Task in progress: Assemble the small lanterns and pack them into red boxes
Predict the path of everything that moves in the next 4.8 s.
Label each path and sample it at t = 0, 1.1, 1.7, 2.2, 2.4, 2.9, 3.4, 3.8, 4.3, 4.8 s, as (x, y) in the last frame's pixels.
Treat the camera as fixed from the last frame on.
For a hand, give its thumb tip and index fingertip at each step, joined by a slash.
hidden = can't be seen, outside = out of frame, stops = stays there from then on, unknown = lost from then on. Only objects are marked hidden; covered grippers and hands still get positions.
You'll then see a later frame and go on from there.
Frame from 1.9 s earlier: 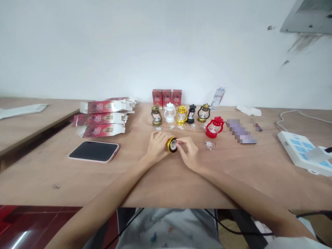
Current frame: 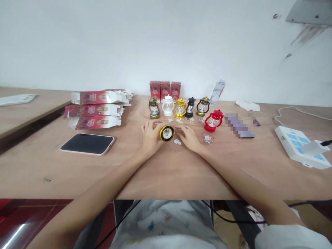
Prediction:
gold mini lantern: (165, 133) (169, 136) (170, 136) (168, 134) (161, 127) (162, 128) (165, 130) (171, 136) stops
left hand: (168, 134)/(167, 125) (171, 136)/(171, 129) (172, 136)/(172, 129) (172, 135)/(169, 127) (170, 130)/(162, 121) (169, 132)/(160, 122) (169, 135)/(165, 125) (176, 138)/(170, 130) stops
right hand: (178, 133)/(174, 129) (176, 135)/(179, 134) (177, 136)/(177, 137) (180, 137)/(178, 133) (181, 136)/(179, 128) (180, 139)/(177, 139) (176, 137)/(177, 139) (178, 133)/(177, 135) (173, 134)/(179, 132) (175, 134)/(175, 135)

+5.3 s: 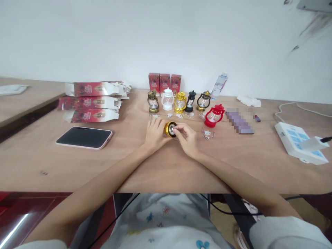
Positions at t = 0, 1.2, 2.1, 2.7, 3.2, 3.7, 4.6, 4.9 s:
gold mini lantern: (169, 129) (161, 124) (157, 118) (159, 125) (158, 124) (159, 126) stops
left hand: (175, 132)/(168, 126) (163, 123)/(165, 120) (155, 119)/(156, 112) (163, 127)/(155, 121) (165, 127)/(158, 117) (163, 130)/(161, 120) (166, 130)/(162, 124) (165, 131)/(162, 123)
right hand: (175, 130)/(174, 130) (177, 130)/(175, 127) (173, 138)/(173, 124) unknown

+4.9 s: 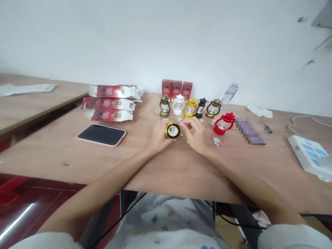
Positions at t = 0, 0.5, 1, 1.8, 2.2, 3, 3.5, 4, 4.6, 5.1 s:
right hand: (181, 125)/(180, 127) (175, 141)/(175, 141) (174, 142)/(174, 142) (179, 127)/(179, 128) (175, 129)/(174, 131) (182, 135)/(180, 136) (182, 136)/(182, 135) (179, 133)/(181, 133) (176, 129)/(176, 132) (174, 129)/(180, 124)

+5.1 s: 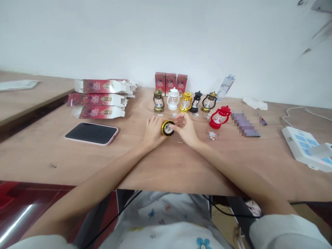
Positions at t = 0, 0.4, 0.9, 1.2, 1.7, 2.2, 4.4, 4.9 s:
gold mini lantern: (167, 128) (162, 122) (163, 123) (164, 123) (174, 134) stops
small white battery cover: (186, 131) (186, 131) (186, 131) (188, 129) (178, 135) (178, 137) hidden (191, 134)
left hand: (170, 129)/(168, 123) (165, 124)/(161, 118) (167, 126)/(164, 118) (168, 126)/(164, 119) (178, 135)/(176, 128) (179, 136)/(177, 129) unknown
right hand: (168, 125)/(175, 120) (187, 129)/(185, 124) (192, 136)/(185, 129) (191, 130)/(188, 131) (182, 140)/(177, 140) (179, 141)/(177, 139) (185, 137)/(184, 138) (186, 140)/(186, 142)

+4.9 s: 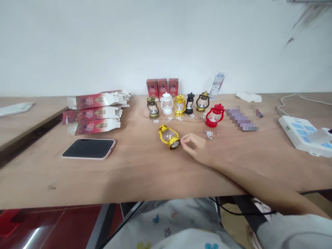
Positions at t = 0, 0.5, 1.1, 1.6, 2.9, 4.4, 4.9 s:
gold mini lantern: (170, 138) (170, 138) (168, 141) (167, 145) stops
right hand: (183, 143)/(183, 146) (180, 145)/(177, 148) (184, 141)/(179, 143) (185, 145)/(178, 146) (180, 140)/(182, 136) (181, 142)/(181, 139) (180, 140)/(180, 141)

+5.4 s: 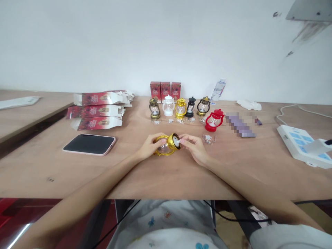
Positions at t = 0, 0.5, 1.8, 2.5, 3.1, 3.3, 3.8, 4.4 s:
gold mini lantern: (167, 145) (168, 146) (158, 131) (163, 135) (164, 137) (165, 137) (166, 139) (169, 143)
left hand: (168, 140)/(169, 142) (170, 143)/(170, 142) (160, 129)/(158, 124) (162, 132)/(163, 131) (163, 133)/(165, 130) (164, 134)/(165, 131) (165, 139)/(163, 133) (170, 147)/(163, 135)
right hand: (179, 141)/(179, 144) (178, 142)/(185, 144) (186, 137)/(184, 137) (187, 134)/(187, 135) (187, 136)/(184, 138) (185, 137)/(183, 140) (186, 140)/(184, 143) (188, 152)/(181, 144)

